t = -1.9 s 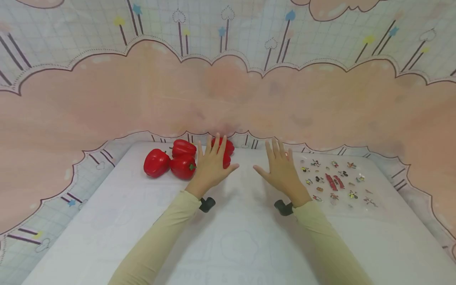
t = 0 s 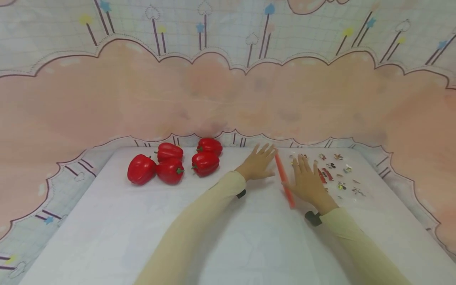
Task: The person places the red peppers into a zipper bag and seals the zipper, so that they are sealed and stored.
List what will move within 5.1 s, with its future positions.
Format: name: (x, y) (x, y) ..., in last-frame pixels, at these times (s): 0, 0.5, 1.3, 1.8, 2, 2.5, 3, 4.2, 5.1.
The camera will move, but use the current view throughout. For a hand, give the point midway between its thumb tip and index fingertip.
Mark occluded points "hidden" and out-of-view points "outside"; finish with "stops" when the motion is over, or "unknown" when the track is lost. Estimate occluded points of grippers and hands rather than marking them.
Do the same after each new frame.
clear printed zipper bag with orange zip: (322, 177) (322, 177) (322, 176) (319, 174) (318, 174) (316, 177) (313, 180) (308, 182) (301, 181)
left hand: (272, 161) (280, 166) (285, 170) (288, 168) (289, 168) (283, 166) (280, 166) (273, 164) (270, 204)
right hand: (283, 170) (282, 174) (285, 180) (290, 177) (294, 177) (294, 179) (289, 179) (289, 178) (285, 169)

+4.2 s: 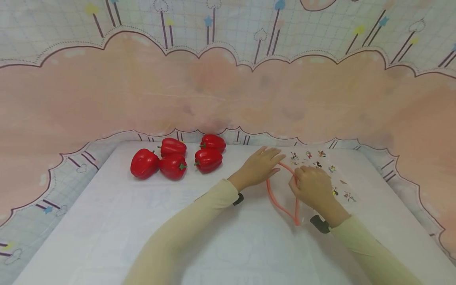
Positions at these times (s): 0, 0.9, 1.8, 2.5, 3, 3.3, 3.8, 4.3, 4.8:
clear printed zipper bag with orange zip: (313, 183) (307, 182) (298, 183) (303, 182) (298, 185) (300, 185) (302, 184) stops
left hand: (277, 163) (273, 204) (263, 211) (259, 186) (255, 191) (258, 190) (254, 188) (212, 158) (200, 156)
right hand: (293, 178) (290, 169) (284, 168) (288, 165) (293, 170) (292, 171) (292, 169) stops

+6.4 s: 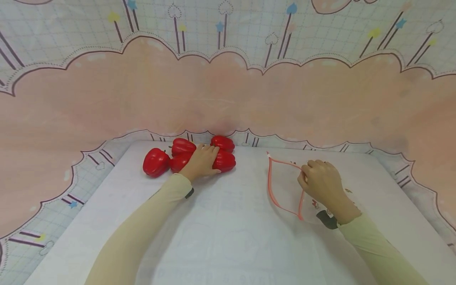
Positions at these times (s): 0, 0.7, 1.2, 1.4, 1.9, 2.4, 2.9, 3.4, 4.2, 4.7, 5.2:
red bell pepper: (222, 162) (224, 162) (229, 164) (235, 163) (257, 171) (276, 185) (276, 185) (282, 187) stops
left hand: (214, 161) (216, 163) (221, 164) (226, 164) (248, 171) (267, 183) (268, 183) (269, 180) (258, 181) (221, 178) (189, 166)

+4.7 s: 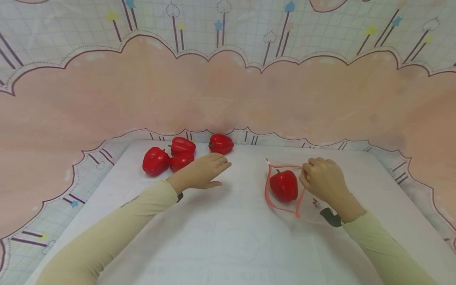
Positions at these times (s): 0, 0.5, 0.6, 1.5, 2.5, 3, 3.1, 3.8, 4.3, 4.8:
red bell pepper: (182, 164) (182, 164) (182, 164) (182, 164) (186, 165) (186, 166) (187, 167) (189, 167) (196, 167) (213, 169)
left hand: (221, 176) (189, 165) (185, 163) (172, 160) (178, 162) (178, 164) (178, 164) (179, 164) (186, 166) (203, 168)

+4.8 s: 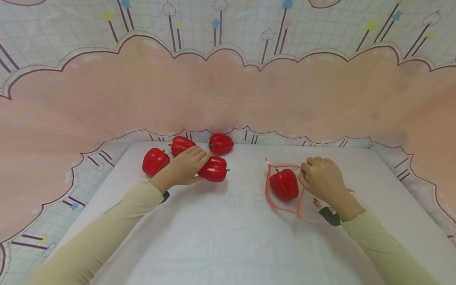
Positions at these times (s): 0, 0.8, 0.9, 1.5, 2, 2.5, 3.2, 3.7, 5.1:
red bell pepper: (284, 184) (284, 184) (284, 184) (284, 184) (287, 183) (290, 183) (296, 181) hidden hidden
red bell pepper: (212, 169) (248, 174) (250, 174) (257, 177) (261, 179) (266, 179) (277, 184) (275, 187) (279, 184)
left hand: (202, 168) (237, 173) (239, 174) (246, 177) (251, 177) (256, 178) (266, 182) (265, 184) (264, 174)
right hand: (299, 172) (299, 172) (299, 173) (296, 173) (292, 172) (291, 171) (291, 172) (290, 173) (286, 176)

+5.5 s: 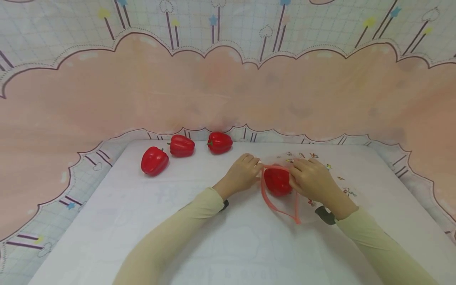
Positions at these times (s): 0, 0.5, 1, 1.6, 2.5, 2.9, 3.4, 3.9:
left hand: (256, 171) (234, 171) (196, 166) (158, 159) (150, 160) stops

